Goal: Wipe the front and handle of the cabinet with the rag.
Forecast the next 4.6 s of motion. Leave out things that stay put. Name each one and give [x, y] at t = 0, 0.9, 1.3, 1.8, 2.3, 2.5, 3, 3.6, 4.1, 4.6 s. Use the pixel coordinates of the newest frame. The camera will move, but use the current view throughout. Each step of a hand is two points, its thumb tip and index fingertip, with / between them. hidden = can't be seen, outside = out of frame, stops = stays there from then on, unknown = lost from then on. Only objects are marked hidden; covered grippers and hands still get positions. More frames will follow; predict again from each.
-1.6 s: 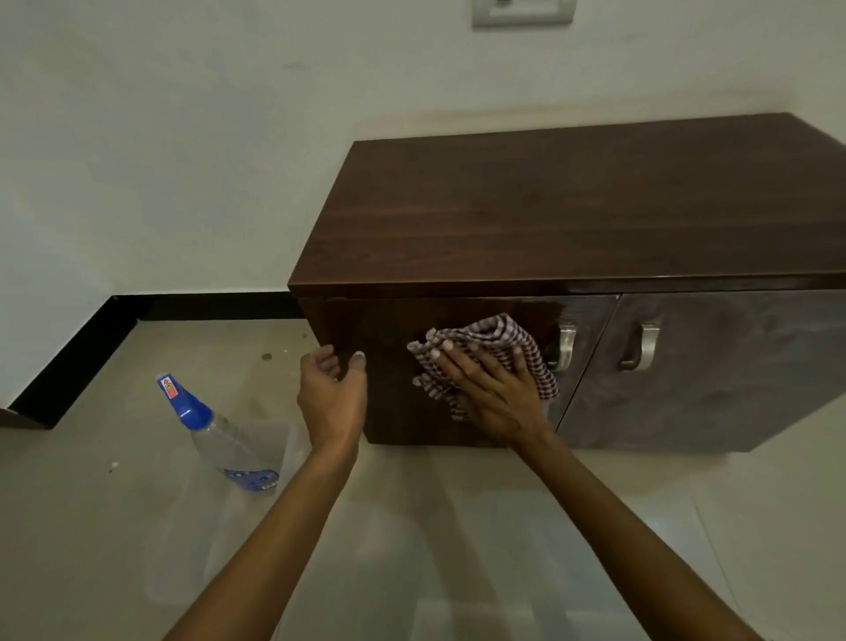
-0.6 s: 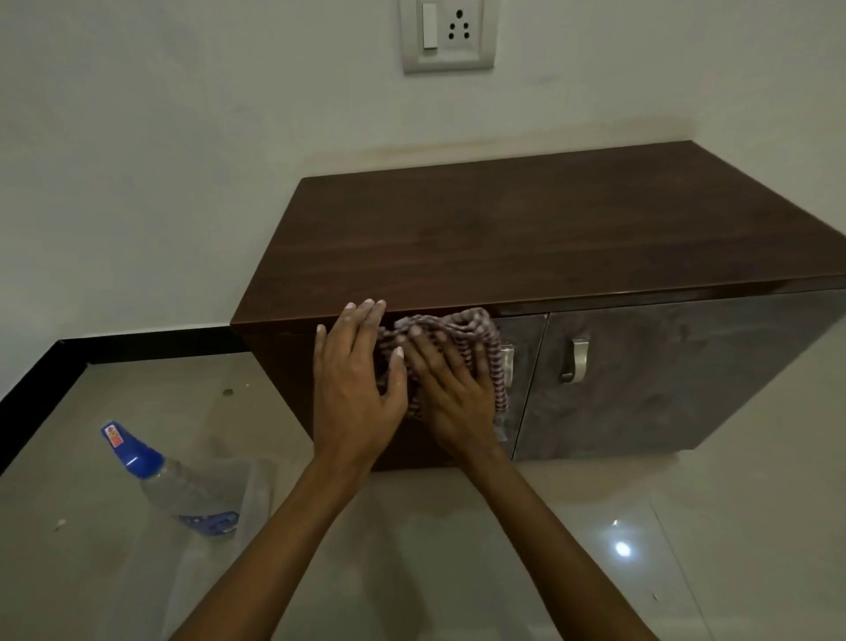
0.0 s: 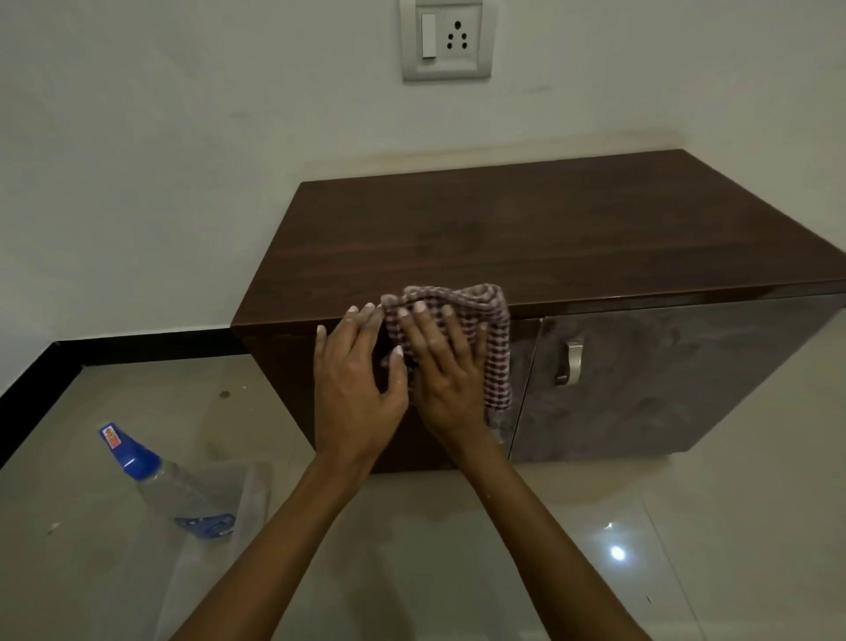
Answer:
checkered cleaning rag: [452, 341] [516, 382] [511, 403] [517, 411] [514, 420] [495, 416] [506, 429] [515, 443] [559, 453] [575, 454]
left hand: [397, 347]/[378, 303] [401, 350]/[380, 302] [406, 349]/[383, 303] [420, 350]/[398, 302] [420, 344]/[400, 301] [424, 343]/[402, 301] [419, 345]/[401, 301] [433, 342]/[411, 298] [477, 339]/[461, 295] [523, 330]/[510, 290]
right hand: [415, 347]/[410, 297] [508, 395]/[519, 342] [498, 417]/[517, 367] [500, 433]/[474, 401] [509, 447]/[466, 422] [478, 444]/[442, 418] unknown

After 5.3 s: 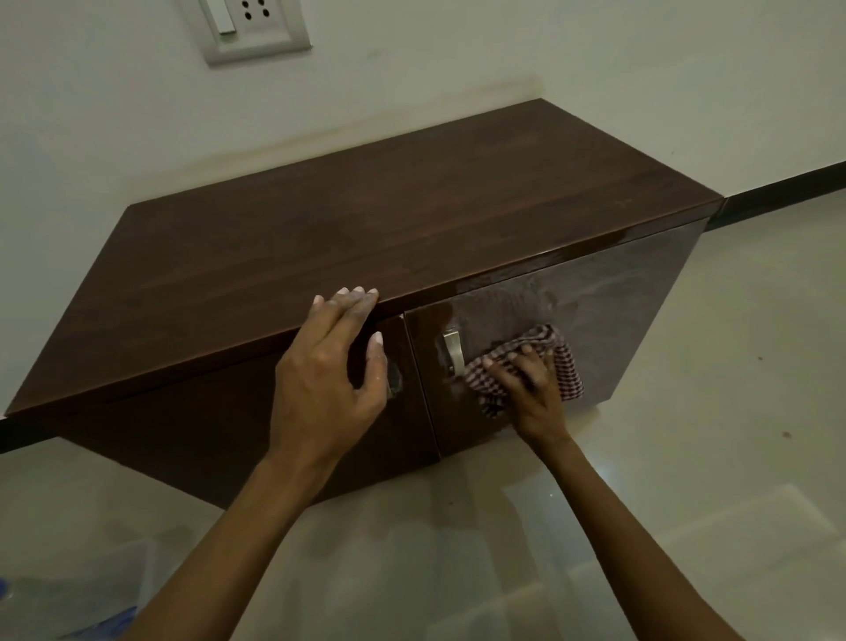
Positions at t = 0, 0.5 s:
checkered cleaning rag: [524, 367] [506, 366]
left hand: [377, 331]/[368, 287] [391, 336]/[387, 288]
right hand: [505, 367]/[498, 339] [486, 371]/[485, 336]

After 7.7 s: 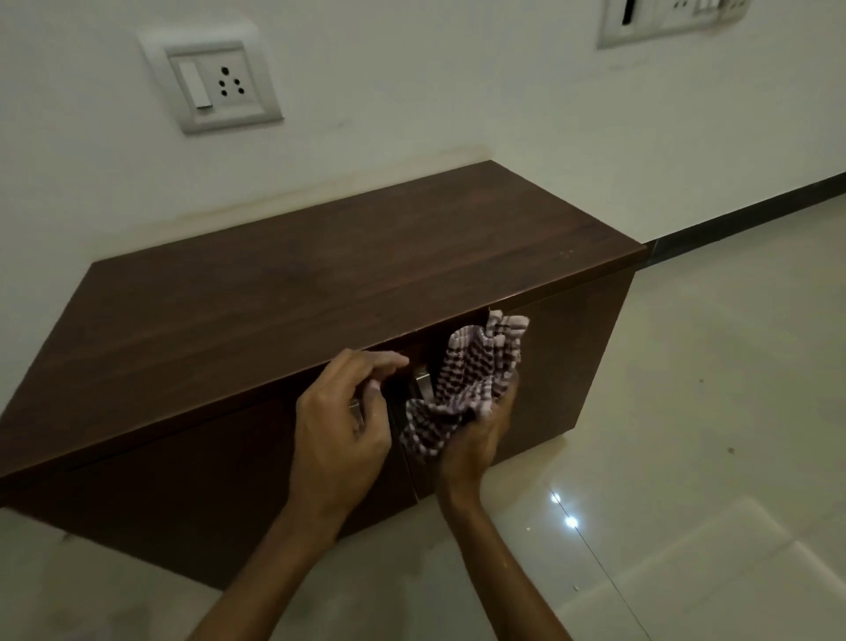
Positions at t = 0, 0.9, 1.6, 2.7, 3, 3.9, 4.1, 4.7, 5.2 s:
checkered cleaning rag: [465, 378] [454, 431] [465, 383] [488, 379] [483, 380] [428, 432] [430, 425] [435, 427] [428, 450]
left hand: [375, 380]/[408, 356] [400, 399]/[426, 386] [403, 394]/[431, 392] [398, 395]/[425, 385] [399, 396]/[419, 386] [392, 397]/[429, 398] [394, 400]/[430, 400] [387, 404]/[411, 394] [378, 394]/[415, 386]
right hand: [444, 392]/[460, 346] [433, 470]/[430, 422] [432, 384]/[423, 360] [437, 369]/[430, 352] [432, 370]/[428, 358] [425, 407]/[427, 368] [426, 412]/[426, 384] [425, 427]/[432, 387] [421, 409]/[465, 366]

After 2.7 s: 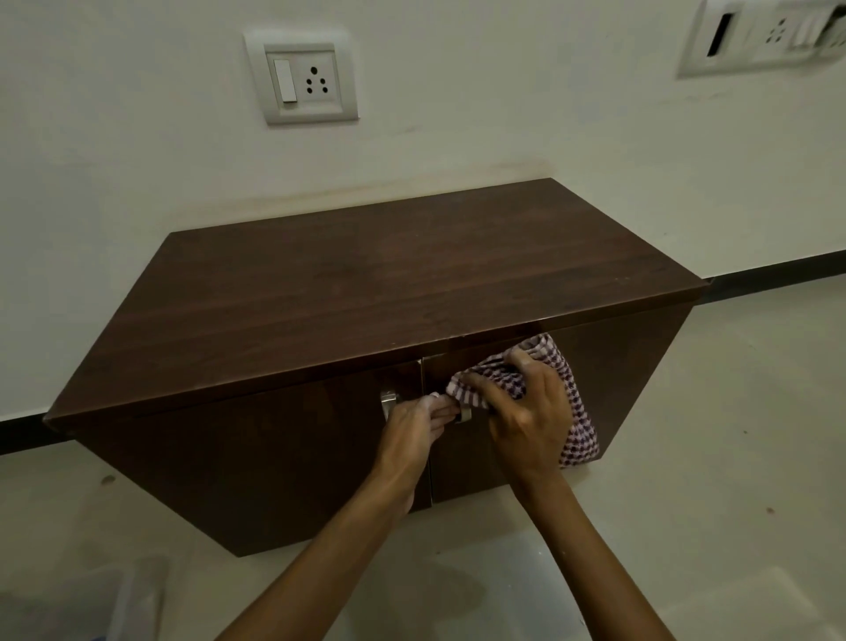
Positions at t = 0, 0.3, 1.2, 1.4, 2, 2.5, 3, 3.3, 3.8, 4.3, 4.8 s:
checkered cleaning rag: [526, 394] [521, 395] [460, 436] [462, 430] [465, 433] [457, 454] [459, 443] [439, 430] [447, 427] [460, 429] [426, 419]
left hand: [436, 396]/[462, 391] [436, 397]/[456, 390] [430, 397]/[465, 403] [431, 400]/[466, 405] [423, 403]/[446, 397] [418, 392]/[453, 390] [380, 391]/[414, 397] [361, 393]/[395, 400] [334, 401]/[368, 407] [359, 400]/[384, 395] [358, 403]/[384, 396]
right hand: [477, 377]/[471, 359] [472, 377]/[468, 364] [461, 411]/[466, 374] [460, 416]/[464, 389] [454, 432]/[467, 394] [454, 413]/[504, 378] [455, 426]/[479, 410] [454, 383]/[476, 378] [451, 402]/[467, 388] [453, 434]/[462, 396] [421, 426]/[421, 393]

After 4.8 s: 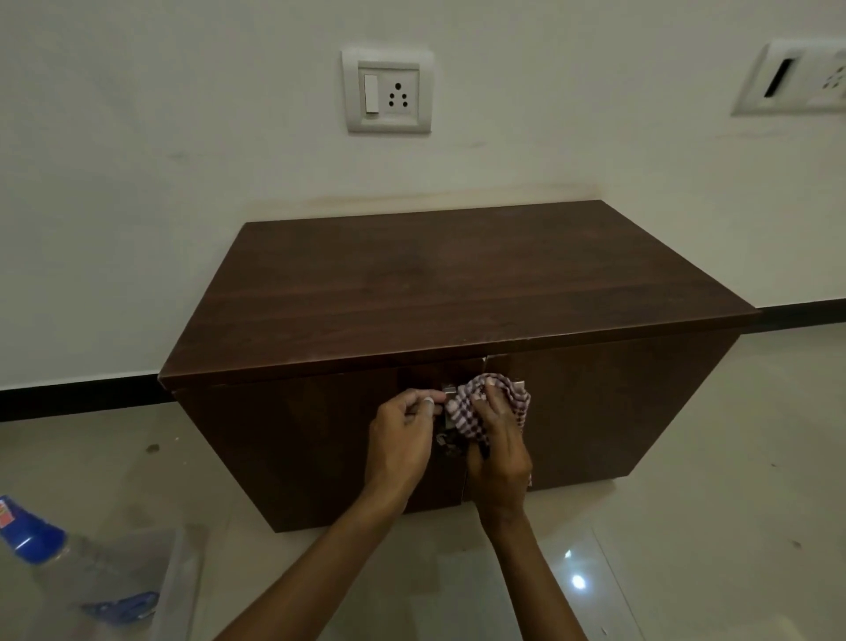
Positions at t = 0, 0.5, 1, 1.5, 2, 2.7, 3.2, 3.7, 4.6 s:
checkered cleaning rag: [482, 414] [479, 419] [470, 413] [467, 416] [463, 437] [465, 428] [468, 436] [476, 454] [463, 472]
left hand: [425, 391]/[448, 387] [422, 393]/[447, 391] [420, 396]/[450, 403] [407, 387]/[443, 397] [401, 397]/[446, 411] [393, 395]/[420, 401] [403, 391]/[431, 396] [404, 390]/[445, 406] [403, 389]/[447, 408]
right hand: [476, 420]/[480, 388] [486, 413]/[490, 383] [475, 399]/[472, 365] [443, 409]/[434, 384] [464, 408]/[462, 385] [454, 423]/[442, 390] [440, 442]/[446, 415] [450, 474]/[442, 436] [461, 449]/[464, 418]

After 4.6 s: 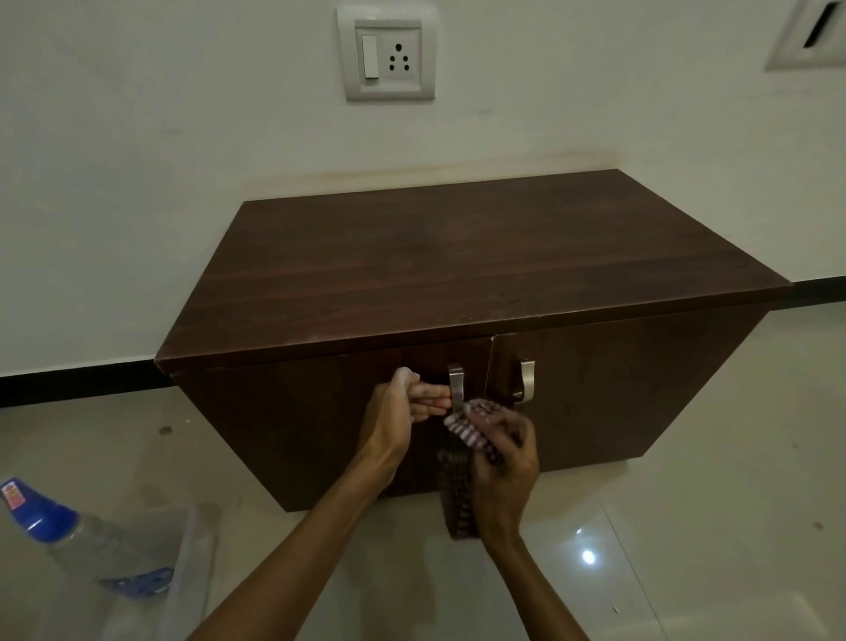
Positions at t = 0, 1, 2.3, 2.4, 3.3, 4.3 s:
checkered cleaning rag: [471, 456] [454, 463] [478, 403] [472, 403] [524, 464] [556, 393]
left hand: [408, 371]/[454, 390] [404, 367]/[452, 391] [401, 364]/[432, 389] [398, 366]/[430, 389] [436, 400]/[463, 442] [484, 360]/[527, 372]
right hand: [469, 432]/[472, 400] [471, 402]/[464, 386] [453, 402]/[440, 370] [453, 400]/[443, 369] [535, 446]/[536, 419] [546, 375]/[544, 345]

